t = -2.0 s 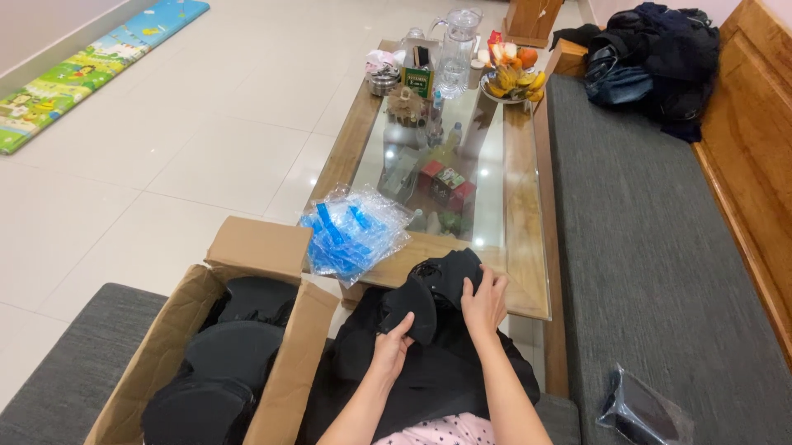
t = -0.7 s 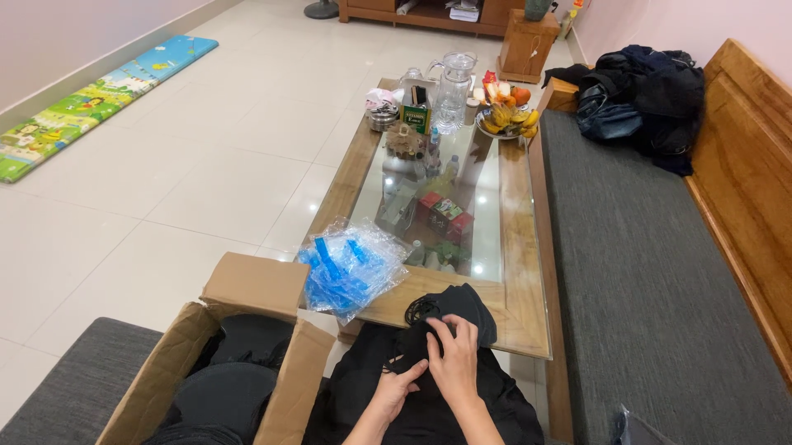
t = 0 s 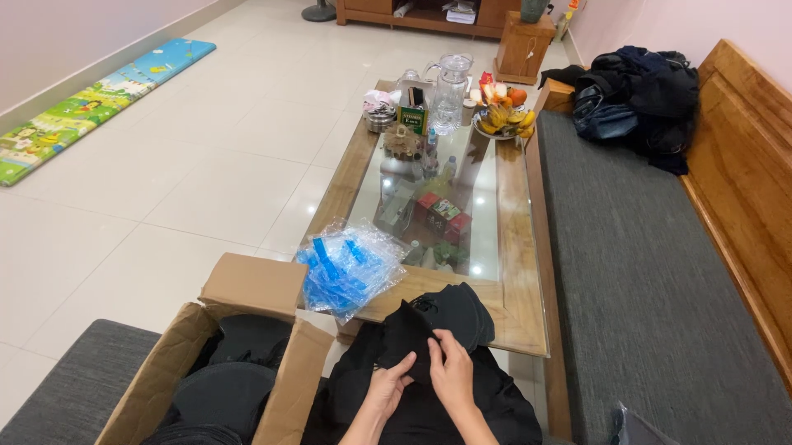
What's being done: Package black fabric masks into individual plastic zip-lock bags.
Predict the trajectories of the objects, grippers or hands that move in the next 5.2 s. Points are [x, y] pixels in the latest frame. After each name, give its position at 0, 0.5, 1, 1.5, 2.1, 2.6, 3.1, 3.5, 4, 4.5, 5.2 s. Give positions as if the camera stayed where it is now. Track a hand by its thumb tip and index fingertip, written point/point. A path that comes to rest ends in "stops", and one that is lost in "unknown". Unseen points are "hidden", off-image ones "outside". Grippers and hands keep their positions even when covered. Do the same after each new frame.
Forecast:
left hand: [416, 355]/[412, 345] [400, 348]/[400, 340] [408, 352]/[409, 344] [417, 355]/[411, 340] [418, 355]/[413, 340] [411, 349]/[405, 338] [412, 352]/[408, 338] [398, 347]/[401, 340] [405, 347]/[405, 341] [408, 348]/[406, 339] [413, 350]/[407, 336]
right hand: [432, 342]/[431, 336] [461, 314]/[464, 310] [458, 317]/[471, 304] [422, 324]/[425, 304] [421, 329]/[421, 316] [416, 340]/[417, 329] [431, 330]/[431, 330] [459, 309]/[460, 312] [459, 309]/[467, 301] [432, 315]/[433, 303] [416, 327]/[418, 307]

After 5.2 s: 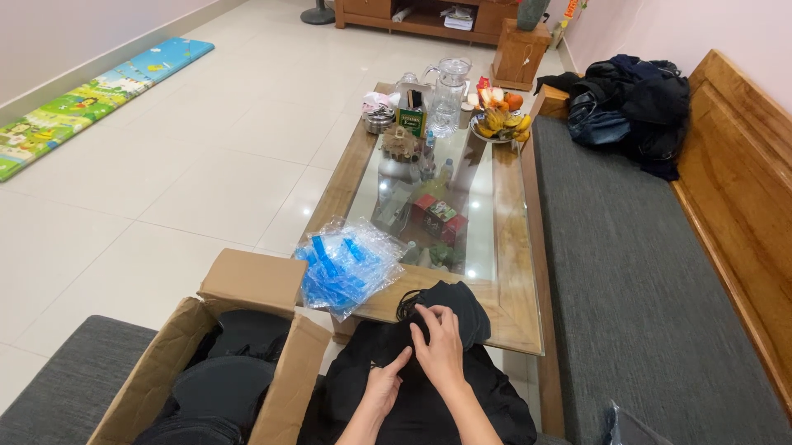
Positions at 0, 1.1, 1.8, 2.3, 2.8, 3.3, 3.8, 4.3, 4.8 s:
left hand: [410, 349]/[404, 335] [402, 348]/[397, 333] [404, 348]/[398, 335] [406, 350]/[398, 334] [412, 353]/[407, 344] [409, 350]/[405, 338] [402, 346]/[397, 340] [406, 351]/[404, 339] [392, 345]/[388, 332]
right hand: [414, 325]/[416, 306] [427, 326]/[426, 318] [462, 318]/[468, 311] [430, 323]/[436, 315] [421, 341]/[428, 313] [419, 339]/[425, 314] [412, 345]/[411, 335] [428, 335]/[428, 330] [453, 316]/[454, 314]

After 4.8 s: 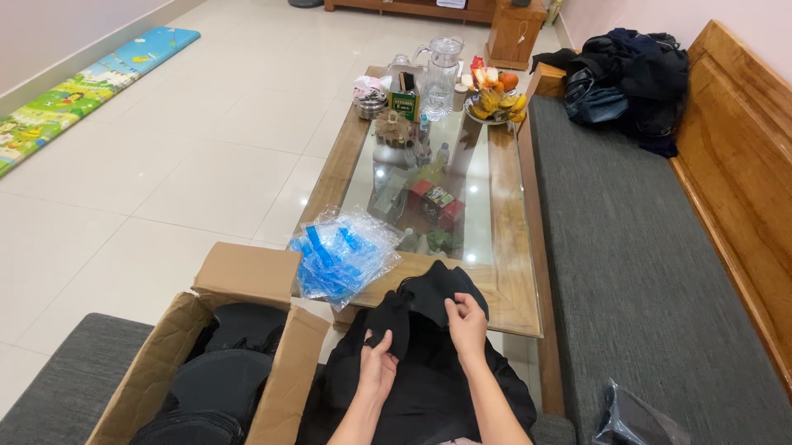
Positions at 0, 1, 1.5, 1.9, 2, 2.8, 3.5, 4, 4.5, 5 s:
stack of black fabric masks: [450, 294] [450, 294] [450, 294] [450, 294] [450, 294] [449, 294] [447, 295] [446, 275] [448, 284] [447, 284]
small bunch of black fabric masks: [387, 324] [393, 325] [405, 317] [407, 315] [417, 306] hidden hidden hidden hidden hidden
left hand: [390, 330]/[386, 317] [392, 333]/[389, 320] [406, 325]/[401, 317] [410, 333]/[404, 329] [408, 331]/[402, 325] [408, 326]/[405, 319] [437, 311]/[425, 275] [438, 290]/[434, 253] [439, 293]/[439, 265] [439, 294]/[445, 259]
right hand: [449, 299]/[450, 298] [461, 306]/[470, 298] [451, 306]/[452, 302] [426, 319]/[426, 315] [432, 309]/[433, 310] [454, 299]/[484, 279] [444, 305]/[466, 297] [442, 287]/[463, 261] [441, 295]/[454, 281] [442, 296]/[452, 282]

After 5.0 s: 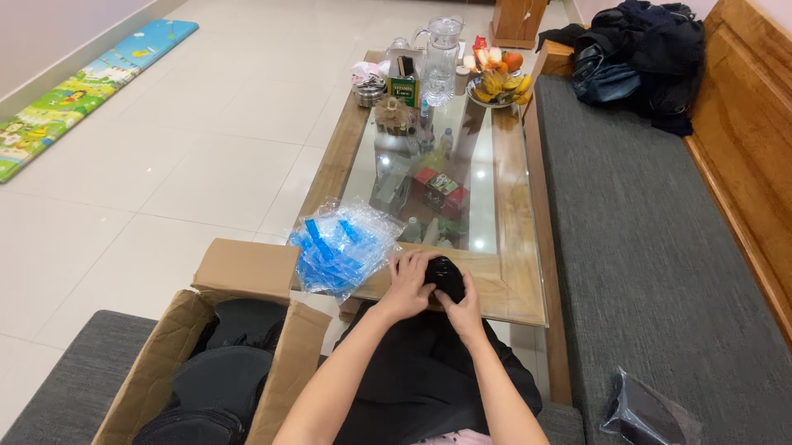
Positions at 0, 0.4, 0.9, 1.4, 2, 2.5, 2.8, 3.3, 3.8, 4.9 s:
stack of black fabric masks: [442, 278] [440, 279] [440, 279] [441, 282] [441, 282] [443, 284] [441, 284] [442, 283] [430, 284] [453, 296]
left hand: [434, 288]/[439, 253] [430, 284]/[438, 263] [434, 295]/[437, 260] [429, 290]/[444, 259] [426, 293]/[447, 258] [435, 296]/[443, 260] [430, 297]/[447, 262] [422, 293]/[451, 258] [434, 286]/[397, 259] [383, 250]/[377, 229]
right hand: [437, 290]/[448, 276] [443, 288]/[452, 273] [446, 287]/[455, 266] [444, 290]/[449, 271] [448, 292]/[453, 276] [454, 292]/[456, 280] [451, 294]/[452, 280] [454, 292]/[456, 273] [442, 300]/[441, 287] [451, 298]/[461, 293]

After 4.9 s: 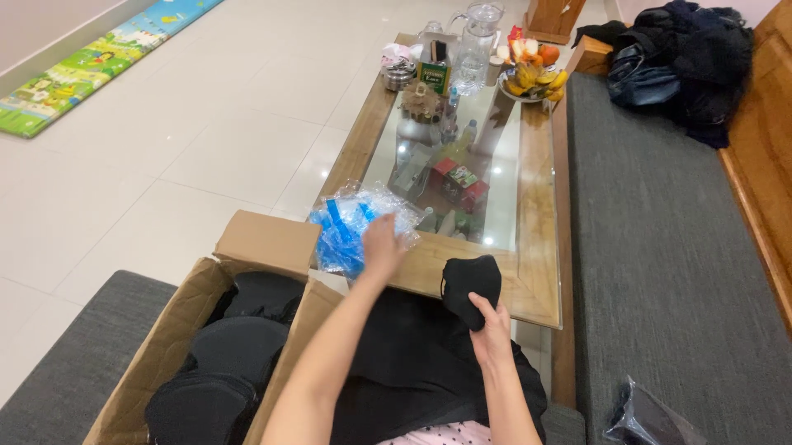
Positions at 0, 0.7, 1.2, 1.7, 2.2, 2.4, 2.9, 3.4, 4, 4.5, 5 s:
stack of black fabric masks: [471, 288] [470, 292] [516, 295] [482, 281] [481, 285] [483, 282] [482, 278] [464, 284] [477, 294] [437, 289] [470, 272]
clear zip-lock bag with blue strip: hidden [370, 218] [439, 250] [436, 247] [442, 234] [459, 231] [470, 243] [452, 271] [477, 289] [442, 284] [470, 266]
left hand: [402, 236]/[398, 215] [369, 233]/[382, 218] [435, 287]/[443, 274] [449, 278]/[452, 278] [451, 266]/[453, 264] [459, 269]/[460, 267] [463, 280]/[424, 249] [469, 293]/[457, 283] [433, 283]/[437, 274] [429, 284]/[438, 276] [455, 290]/[447, 230]
right hand: [469, 290]/[479, 286] [473, 297]/[477, 281] [509, 294]/[533, 289] [480, 283]/[493, 276] [476, 288]/[483, 278] [476, 285]/[484, 277] [481, 273]/[490, 271] [476, 275]/[479, 274] [486, 299]/[496, 280] [481, 290]/[536, 270] [470, 290]/[495, 250]

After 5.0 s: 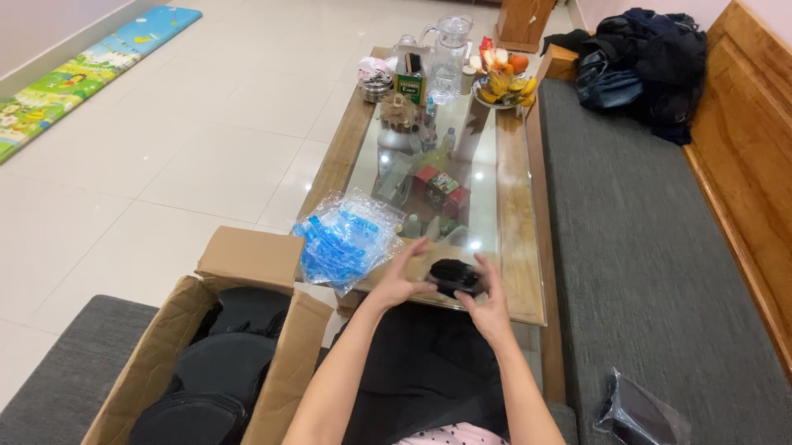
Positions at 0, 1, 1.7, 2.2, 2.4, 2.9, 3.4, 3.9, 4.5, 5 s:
stack of black fabric masks: [454, 277] [460, 284] [469, 283] [590, 356] [603, 388] [632, 432] [613, 438] hidden hidden hidden
clear zip-lock bag with blue strip: [453, 271] [458, 278] [472, 279] [603, 356] [616, 386] [643, 430] [616, 434] hidden hidden hidden
stack of black fabric masks: [188, 420] [188, 420] [188, 420] [188, 420] [188, 420] [188, 420] [188, 420] [188, 420] [192, 439] outside
left hand: [440, 295]/[429, 237] [448, 281]/[452, 266] [445, 279]/[437, 254] [413, 322]/[410, 303] [412, 327]/[409, 309] [406, 329]/[404, 311] [375, 346]/[378, 325] [221, 332]/[217, 305] [201, 440]/[186, 395] outside/[177, 426]
right hand: [455, 295]/[477, 254] [458, 288]/[475, 257] [466, 287]/[480, 269] [595, 349]/[616, 361] [606, 379]/[631, 393] [637, 429]/[666, 441] [636, 416]/[682, 426] [498, 377]/[498, 368] [477, 363]/[472, 357] [475, 367]/[471, 361]

